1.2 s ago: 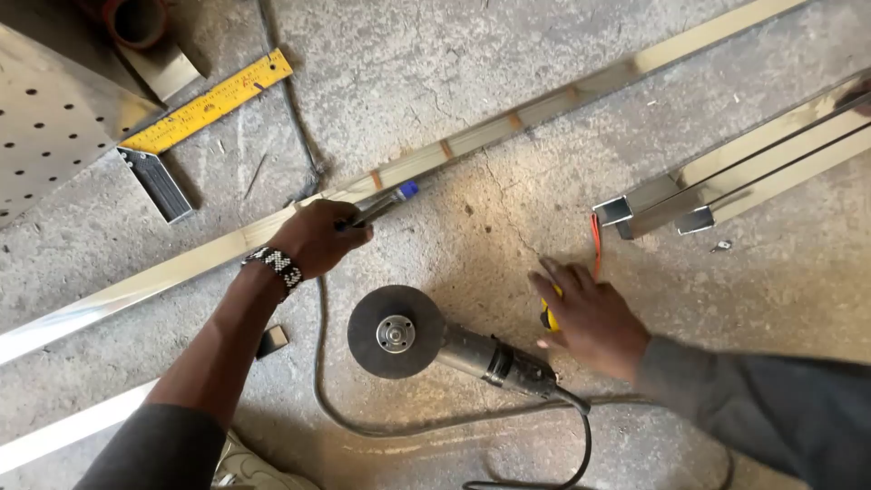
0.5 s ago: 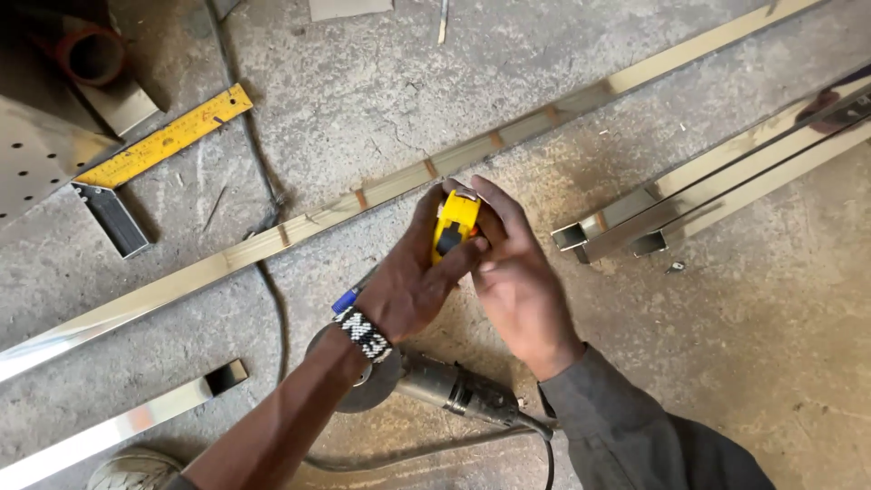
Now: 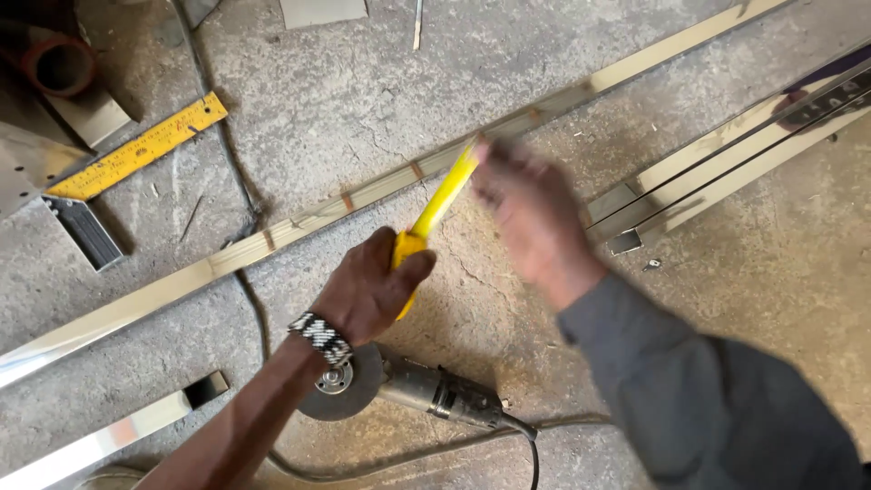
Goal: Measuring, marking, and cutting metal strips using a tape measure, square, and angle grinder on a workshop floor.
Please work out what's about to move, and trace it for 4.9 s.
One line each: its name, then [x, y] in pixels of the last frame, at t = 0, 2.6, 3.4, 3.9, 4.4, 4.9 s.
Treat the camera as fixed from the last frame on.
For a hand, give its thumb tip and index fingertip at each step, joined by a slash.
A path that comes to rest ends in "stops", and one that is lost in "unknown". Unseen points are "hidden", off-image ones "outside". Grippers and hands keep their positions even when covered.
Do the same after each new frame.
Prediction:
yellow tape measure: [408, 256] [572, 165] [531, 179] [166, 330] [167, 332] [205, 294]
right hand: [479, 152]/[480, 150] [727, 78]/[709, 84] [690, 98]/[676, 105] [429, 198]/[396, 158] [430, 187]/[411, 167] [406, 230]/[400, 234]

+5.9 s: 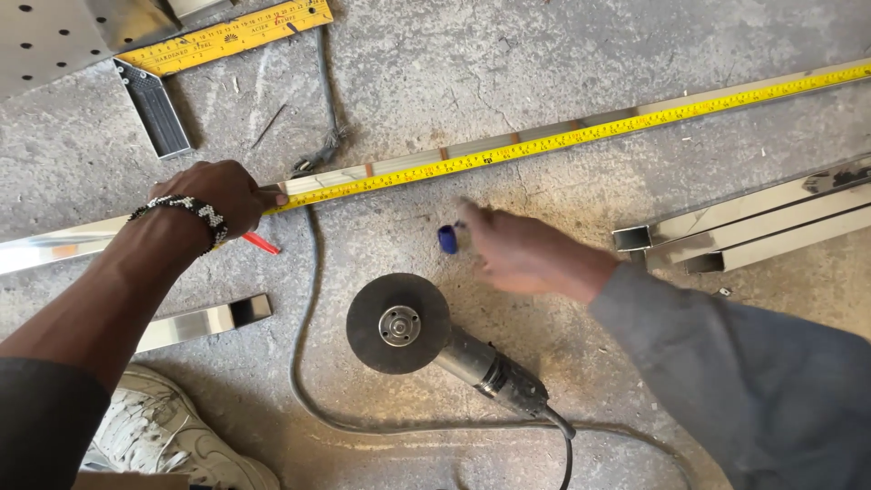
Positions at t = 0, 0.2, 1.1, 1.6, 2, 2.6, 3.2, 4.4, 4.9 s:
yellow tape measure: [259, 214] [222, 240] [207, 243] [206, 243] [200, 242] [333, 248] [461, 256] [262, 342] outside
blue marker pen: [455, 235] [513, 194] [513, 110] [515, 110] [541, 141] [607, 140] [800, 143] [631, 195] [640, 259]
left hand: [289, 196]/[249, 227] [287, 197]/[249, 231] [288, 202]/[250, 227] [288, 201]/[252, 229] [286, 199]/[250, 223] [434, 193]/[395, 224] [508, 212]/[495, 212] [352, 284]/[322, 247] [558, 409]/[484, 339]
right hand: [487, 267]/[462, 190] [499, 200]/[493, 138] [480, 125]/[481, 144] [483, 121]/[480, 134] [516, 153]/[508, 125] [570, 145]/[573, 137] [743, 147]/[749, 135] [610, 223]/[631, 196] [735, 322]/[726, 286]

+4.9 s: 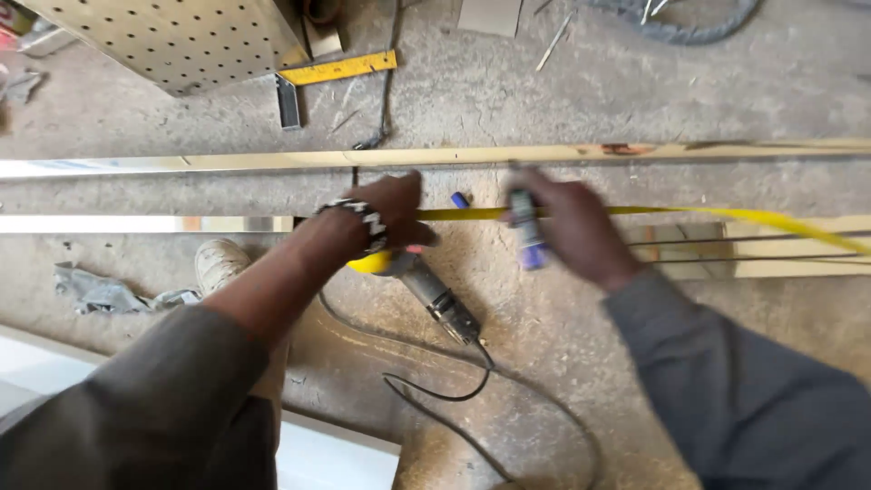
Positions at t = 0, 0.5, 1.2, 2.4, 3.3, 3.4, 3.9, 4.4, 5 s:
yellow tape measure: [373, 260] [202, 263] [326, 228] [319, 201] [306, 170] stops
blue marker pen: [525, 222] [641, 217] [523, 215] [389, 172] [391, 170] [408, 163] [435, 167] [444, 178] [446, 170]
yellow try square: [327, 71] [327, 71] [327, 71] [327, 71] [327, 71] [327, 71] [338, 82] [396, 90] [437, 128]
left hand: [428, 252]/[407, 217] [277, 258]/[268, 235] [377, 234]/[379, 178] [348, 151]/[356, 168] [338, 167]/[334, 179] [316, 159]/[316, 161] [320, 145]/[311, 132] [369, 160]/[380, 165] [407, 207]/[438, 170]
right hand: [520, 225]/[505, 197] [616, 217]/[625, 206] [521, 216]/[509, 197] [370, 162]/[382, 157] [370, 160]/[382, 154] [389, 153]/[400, 149] [419, 155]/[425, 161] [429, 168]/[442, 160] [450, 154]/[454, 158]

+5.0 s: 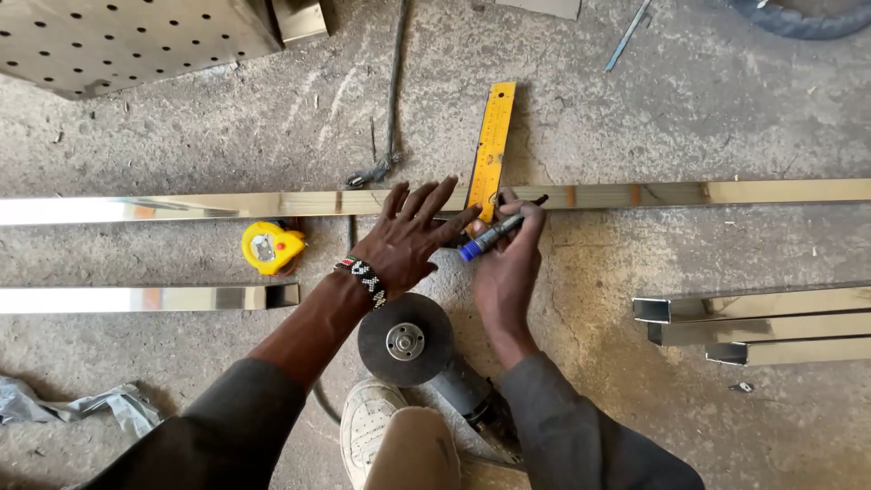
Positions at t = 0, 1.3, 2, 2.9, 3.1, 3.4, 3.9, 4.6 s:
blue marker pen: [499, 230] [545, 205] [567, 216] [559, 222] [552, 230] [544, 242] [647, 211] [538, 159]
yellow try square: [487, 163] [484, 156] [481, 160] [485, 182] [482, 197] [475, 196] [541, 189] [552, 173]
long shiny square metal tube: [456, 199] [456, 199] [456, 199] [490, 226] [491, 226] [487, 234] [449, 205] [449, 205]
left hand: [427, 263]/[474, 215] [452, 243]/[486, 202] [447, 245]/[483, 204] [431, 232]/[447, 222] [430, 249]/[444, 235] [420, 252]/[431, 220] [504, 227]/[496, 251] [533, 223]/[517, 222]
right hand: [508, 206]/[512, 209] [523, 201]/[525, 185] [546, 215]/[540, 193] [536, 236]/[544, 215] [531, 248]/[539, 226] [527, 245]/[536, 234] [620, 194]/[634, 190] [507, 165]/[514, 166]

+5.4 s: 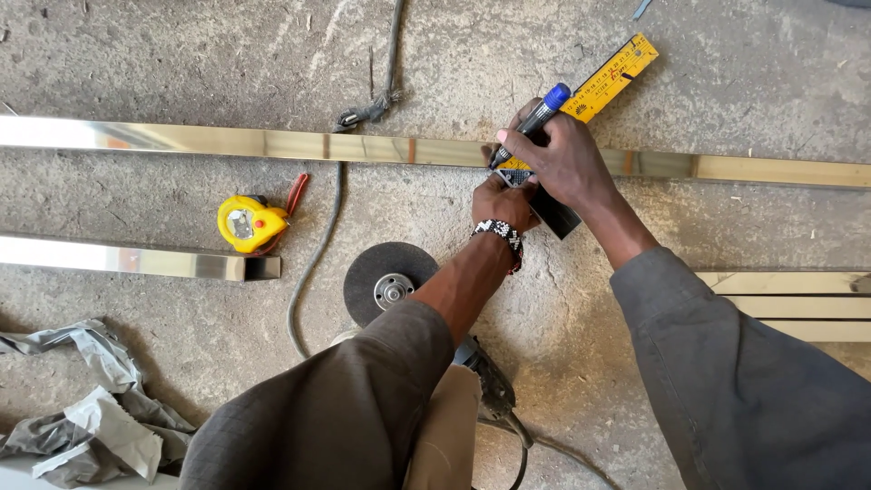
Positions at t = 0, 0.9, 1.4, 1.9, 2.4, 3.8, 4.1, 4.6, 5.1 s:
blue marker pen: [531, 124] [539, 119] [567, 98] [581, 149] [581, 161] [651, 102] [658, 115] [579, 121] [563, 151]
yellow try square: [561, 122] [560, 122] [551, 131] [476, 55] [463, 100] [502, 90] stops
long shiny square metal tube: [442, 152] [442, 152] [442, 152] [469, 149] [488, 169] [525, 126] stops
left hand: [540, 173]/[527, 179] [540, 172]/[531, 178] [535, 176]/[525, 170] [422, 101]/[436, 88] [431, 190]/[434, 156] [451, 163]/[495, 140] [454, 168]/[495, 140] [455, 175]/[498, 136] [457, 177]/[498, 142]
right hand: [509, 131]/[515, 131] [515, 126]/[527, 129] [539, 100]/[549, 102] [556, 170]/[556, 144] [551, 187]/[563, 171] [644, 91]/[621, 78] [648, 103]/[635, 94] [564, 128]/[563, 106] [546, 156]/[544, 140]

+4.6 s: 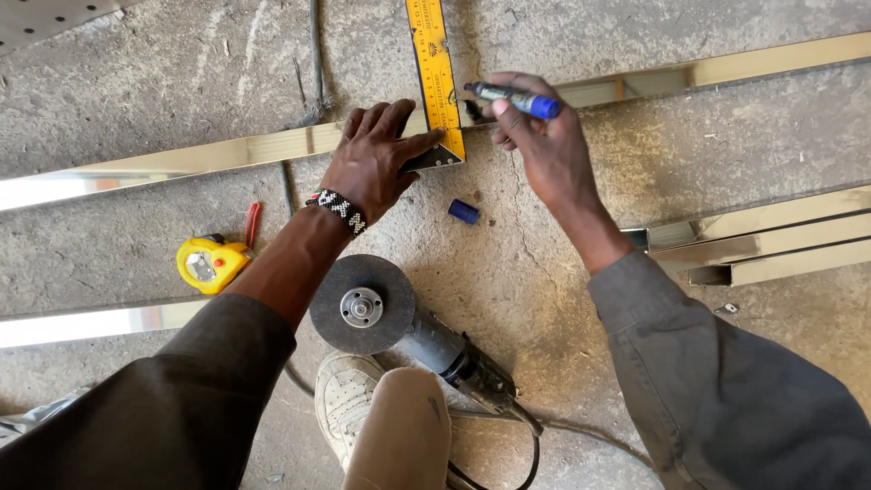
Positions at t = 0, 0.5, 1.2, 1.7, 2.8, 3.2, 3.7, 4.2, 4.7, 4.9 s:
blue marker pen: [513, 98] [504, 133] [533, 87] [536, 129] [568, 105] [599, 100] [588, 97] [575, 101] [586, 101] [590, 100]
yellow try square: [437, 82] [437, 82] [363, 78] [377, 109] [378, 127] [408, 117] [392, 118] [379, 118] stops
long shiny square metal tube: [460, 114] [460, 114] [437, 124] [438, 163] [455, 153] stops
left hand: [409, 178]/[443, 129] [412, 179]/[444, 134] [326, 150]/[357, 128] [356, 188]/[370, 165] [455, 181]/[443, 173] [461, 216]/[471, 186] [434, 196]/[444, 178] [453, 195]/[437, 171] [444, 192]/[436, 174] [445, 193]/[436, 173]
right hand: [498, 109]/[494, 86] [486, 142]/[484, 125] [523, 112]/[519, 80] [514, 162]/[519, 134] [541, 124]/[543, 98] [570, 112]/[575, 88] [557, 107]/[564, 85] [550, 108]/[552, 77] [560, 110]/[564, 72] [564, 110]/[568, 71]

